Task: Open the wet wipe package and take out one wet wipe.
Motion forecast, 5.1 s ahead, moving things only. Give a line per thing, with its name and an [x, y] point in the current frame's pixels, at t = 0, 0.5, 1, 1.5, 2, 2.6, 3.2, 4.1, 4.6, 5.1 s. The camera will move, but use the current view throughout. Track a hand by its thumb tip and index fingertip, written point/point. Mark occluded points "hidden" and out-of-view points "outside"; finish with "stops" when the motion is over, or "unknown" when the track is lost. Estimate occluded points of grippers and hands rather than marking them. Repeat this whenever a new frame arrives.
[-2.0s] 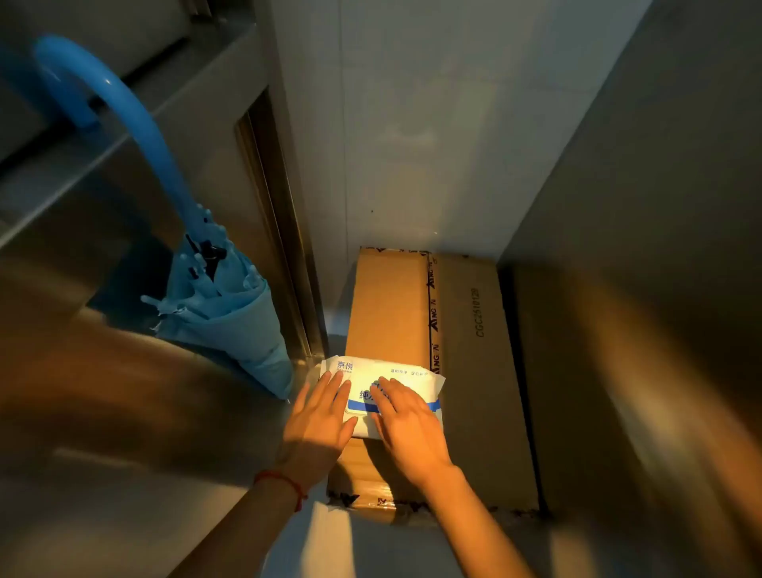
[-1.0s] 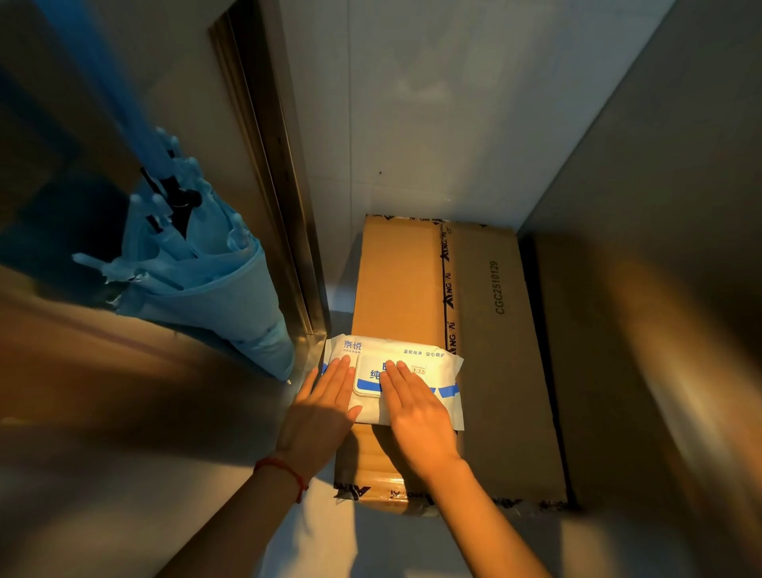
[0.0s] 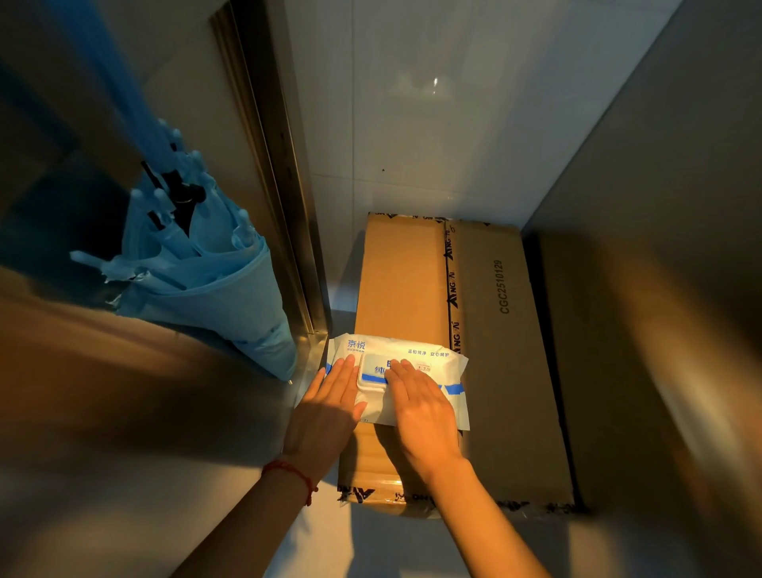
left hand: [351, 434]/[348, 386] [353, 435]/[347, 382] [357, 432]/[347, 382] [374, 380]/[358, 367] [389, 375]/[361, 365] [379, 402]/[364, 349] [377, 406]/[363, 351] [373, 415]/[360, 354] stops
right hand: [386, 432]/[394, 382] [391, 394]/[395, 344] [386, 355]/[396, 304] [377, 360]/[391, 314] [378, 365]/[391, 324] [366, 369]/[381, 331] [377, 429]/[383, 382] [423, 410]/[431, 367] [450, 426]/[452, 381] [451, 418]/[450, 375]

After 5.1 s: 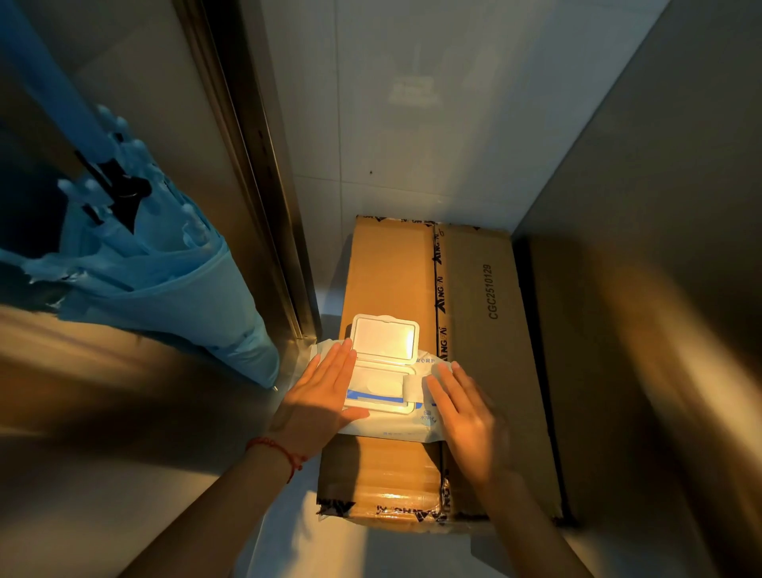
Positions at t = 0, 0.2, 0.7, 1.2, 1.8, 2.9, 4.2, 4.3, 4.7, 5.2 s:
right hand: [437, 427]/[436, 384] [429, 431]/[422, 388] [428, 439]/[422, 397] [401, 428]/[410, 378] [357, 425]/[354, 378] [371, 460]/[378, 411] [374, 462]/[386, 401] [375, 465]/[389, 402] [376, 464]/[388, 409] [377, 460]/[388, 406]

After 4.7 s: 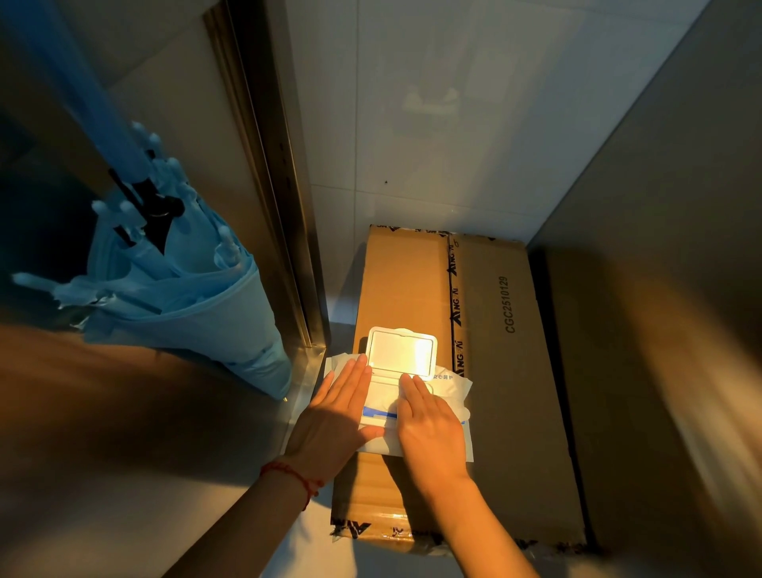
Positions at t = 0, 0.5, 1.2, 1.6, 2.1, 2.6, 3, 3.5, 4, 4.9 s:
right hand: [392, 484]/[404, 426] [393, 479]/[404, 424] [392, 487]/[405, 425] [389, 482]/[406, 420] [395, 471]/[401, 415] [394, 466]/[403, 418] [387, 468]/[401, 419] [391, 470]/[407, 414] [385, 460]/[401, 415] [387, 453]/[407, 404]

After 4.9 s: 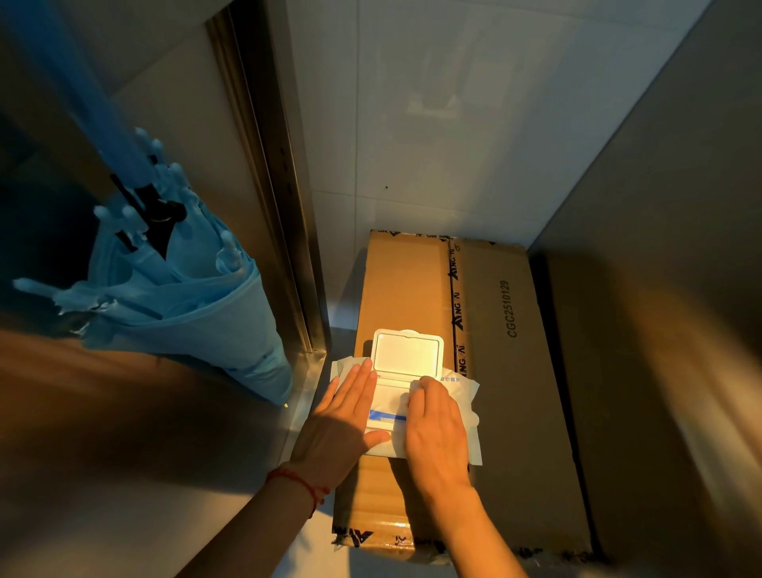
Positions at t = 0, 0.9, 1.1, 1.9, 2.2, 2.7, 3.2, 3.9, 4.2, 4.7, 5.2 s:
white wet wipe: hidden [404, 399] [402, 402] [404, 402] [405, 402] [403, 404] [399, 408] [398, 406] [401, 411] [418, 425] [470, 447]
left hand: [379, 454]/[365, 389] [377, 451]/[366, 390] [377, 456]/[366, 393] [390, 414]/[376, 359] [390, 416]/[376, 362] [389, 415]/[372, 359] [391, 415]/[372, 358] [382, 421]/[363, 364] [388, 428]/[364, 364] [424, 442]/[403, 364] [475, 452]/[475, 370]
right hand: [389, 459]/[409, 409] [393, 455]/[405, 409] [393, 452]/[404, 413] [397, 451]/[404, 415] [401, 462]/[406, 412] [401, 465]/[404, 419] [405, 450]/[406, 415] [423, 441]/[422, 410] [427, 446]/[428, 411] [455, 447]/[451, 412] [481, 488]/[481, 447]

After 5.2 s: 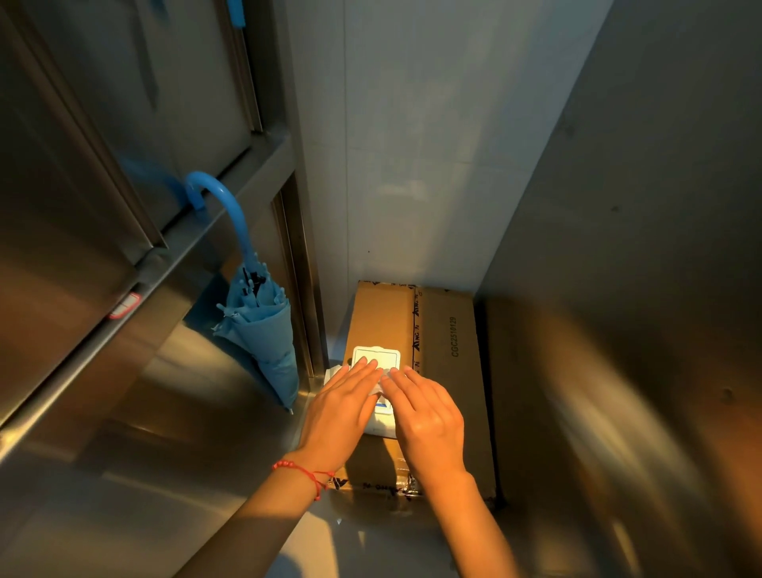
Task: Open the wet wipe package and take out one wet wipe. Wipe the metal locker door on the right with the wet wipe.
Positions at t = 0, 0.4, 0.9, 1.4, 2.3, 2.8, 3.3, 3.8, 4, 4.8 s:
white wet wipe: [381, 384] [397, 380] [407, 387] [394, 437] outside outside hidden hidden hidden hidden
left hand: [382, 384]/[385, 349] [378, 414]/[387, 372] [405, 414]/[396, 359] [398, 441]/[404, 365] outside outside unknown
right hand: [389, 407]/[385, 382] [402, 414]/[406, 381] [415, 422]/[424, 381] [399, 476]/[404, 437] outside outside unknown

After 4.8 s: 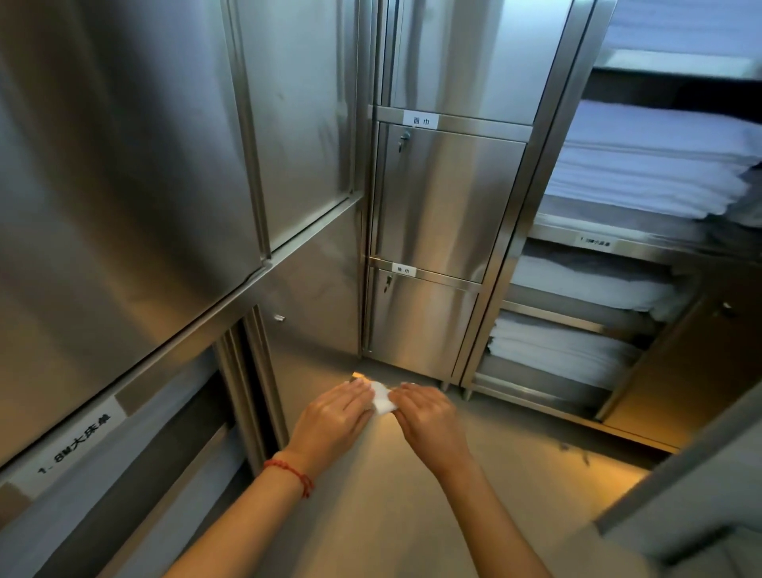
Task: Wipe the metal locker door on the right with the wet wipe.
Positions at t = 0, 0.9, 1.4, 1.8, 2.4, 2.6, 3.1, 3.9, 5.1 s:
white wet wipe: [381, 398] [441, 334] [472, 304] [474, 283] [452, 241] [448, 234] [437, 220] [432, 187] [410, 143]
left hand: [374, 394]/[371, 390] [423, 354]/[436, 329] [452, 322]/[466, 300] [455, 300]/[463, 280] [438, 252]/[444, 232] [437, 253]/[444, 229] [431, 234]/[437, 211] [428, 202]/[431, 186] [406, 156]/[408, 142]
right hand: [393, 418]/[391, 404] [449, 349]/[450, 331] [482, 317]/[482, 301] [486, 295]/[487, 279] [461, 250]/[461, 235] [451, 246]/[451, 230] [433, 228]/[434, 213] [434, 193]/[435, 182] [414, 148]/[416, 139]

